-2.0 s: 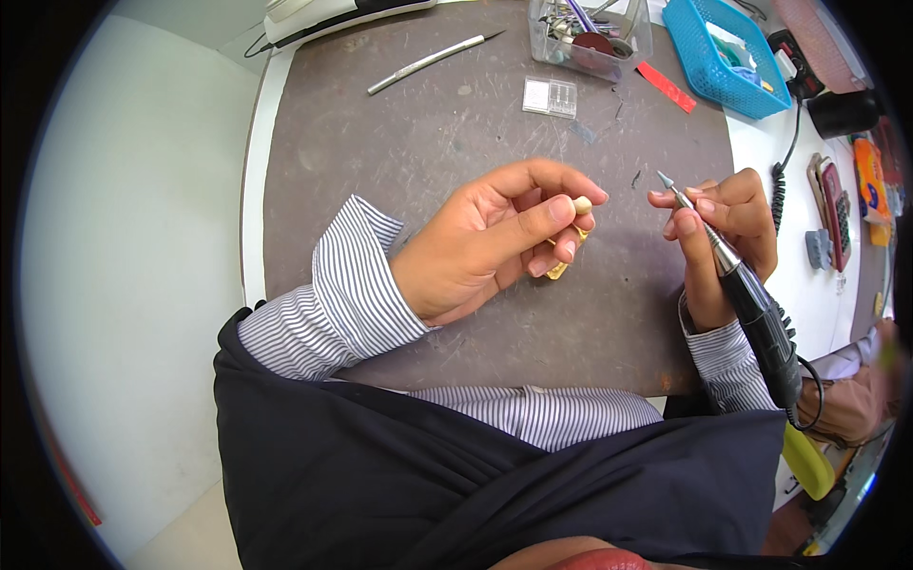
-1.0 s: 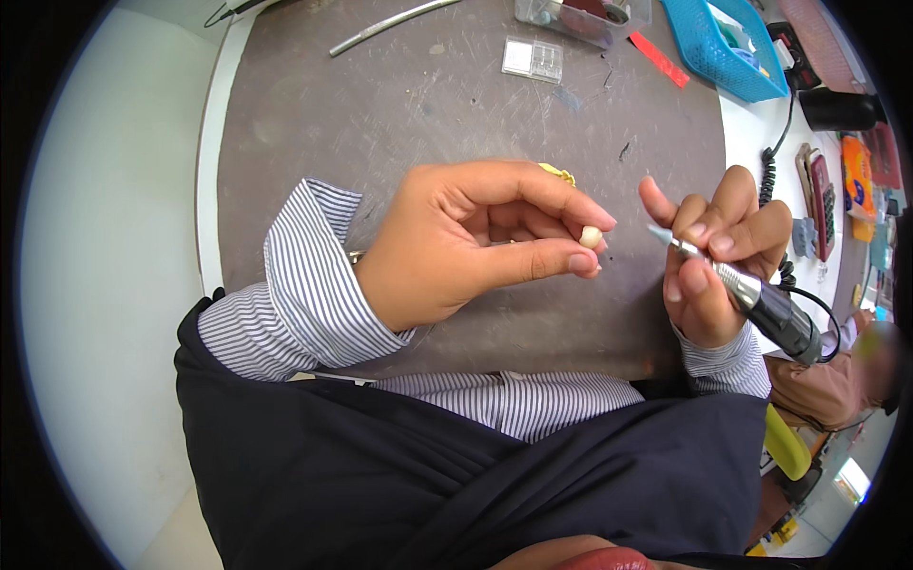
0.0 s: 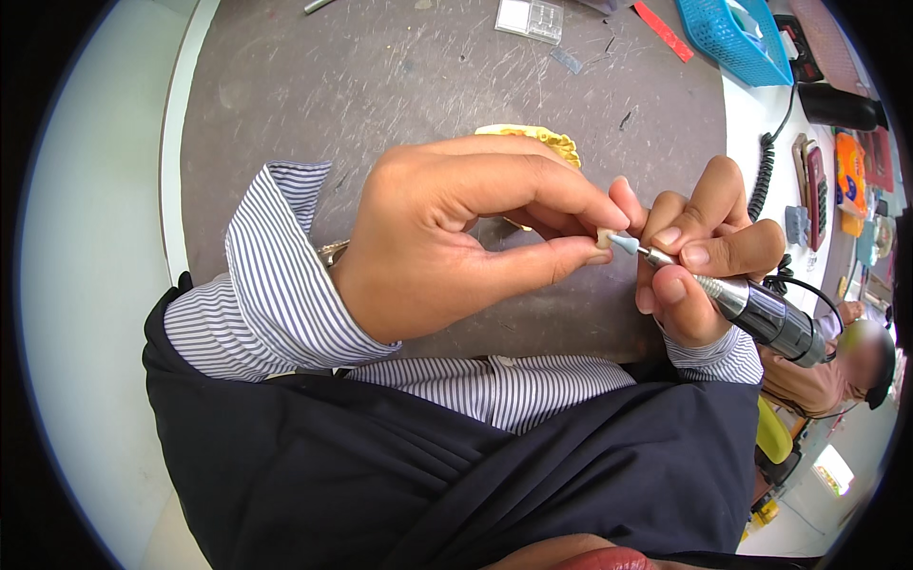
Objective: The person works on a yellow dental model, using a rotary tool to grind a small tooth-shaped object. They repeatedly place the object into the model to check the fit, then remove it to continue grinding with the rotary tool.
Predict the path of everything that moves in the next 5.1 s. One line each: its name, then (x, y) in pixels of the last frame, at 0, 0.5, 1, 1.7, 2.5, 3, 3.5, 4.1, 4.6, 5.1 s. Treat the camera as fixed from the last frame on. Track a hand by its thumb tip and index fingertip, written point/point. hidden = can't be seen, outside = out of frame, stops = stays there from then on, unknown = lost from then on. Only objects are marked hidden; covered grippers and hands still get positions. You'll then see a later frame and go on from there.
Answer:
black and silver rotary tool: (742, 301) (736, 299) (732, 304) (728, 306) (727, 308) (724, 304) (727, 310) (715, 313) (715, 302) (717, 296)
small tooth-shaped crown: (605, 238) (598, 239) (594, 240) (592, 239) (587, 244) (581, 242) (577, 247) (571, 250) (567, 242) (567, 242)
left hand: (566, 252)/(603, 213) (562, 258)/(598, 217) (560, 260)/(596, 219) (553, 263)/(590, 221) (550, 272)/(586, 227) (547, 271)/(583, 225) (539, 269)/(572, 229) (526, 266)/(562, 230) (525, 257)/(561, 220) (525, 256)/(562, 218)
right hand: (655, 283)/(699, 261) (646, 280)/(694, 261) (636, 289)/(687, 265) (635, 293)/(685, 266) (632, 299)/(684, 270) (629, 291)/(684, 264) (632, 302)/(685, 274) (613, 297)/(671, 270) (605, 297)/(666, 265) (611, 292)/(670, 256)

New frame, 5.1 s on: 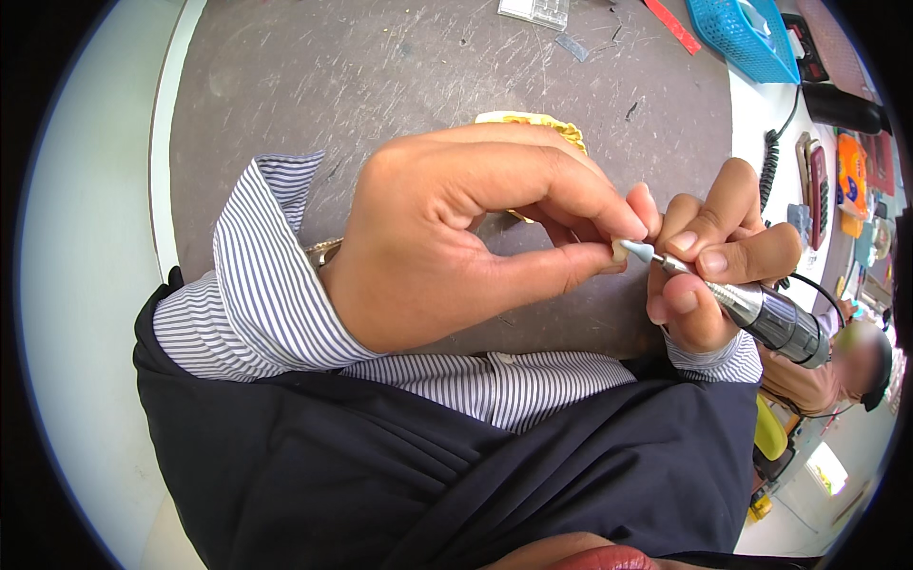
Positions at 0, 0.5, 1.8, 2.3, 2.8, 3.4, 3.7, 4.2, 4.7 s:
black and silver rotary tool: (753, 306) (753, 305) hidden hidden (742, 299) (752, 175) (744, 128) (782, 127) (782, 127)
small tooth-shaped crown: (618, 251) (616, 253) (609, 247) (606, 249) (600, 252) (586, 214) (578, 121) (582, 0) (624, 13)
left hand: (574, 262)/(616, 227) (570, 271)/(612, 231) (572, 276)/(610, 230) (565, 270)/(603, 230) (555, 264)/(599, 226) (554, 246)/(598, 200) (558, 145)/(595, 110) (562, 8)/outside (606, 28)/(615, 0)

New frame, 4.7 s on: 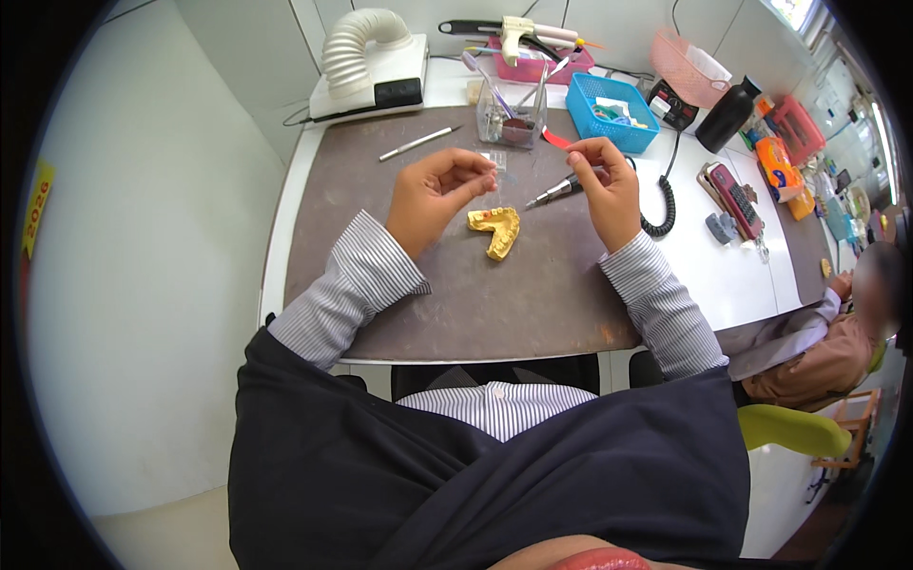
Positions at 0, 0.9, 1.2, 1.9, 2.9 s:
small tooth-shaped crown: (494, 171) (497, 201) (498, 211) (513, 187) (518, 190)
yellow dental model: (501, 227) (501, 227) (501, 227) (501, 233) (521, 216)
left hand: (486, 182)/(489, 166) (494, 221)/(493, 186) (498, 222)/(497, 185) (496, 277)/(473, 216) (509, 261)/(507, 190)
right hand: (569, 160)/(568, 155) (501, 210)/(502, 203) (503, 207)/(499, 204) (522, 187)/(518, 182) (527, 196)/(527, 188)

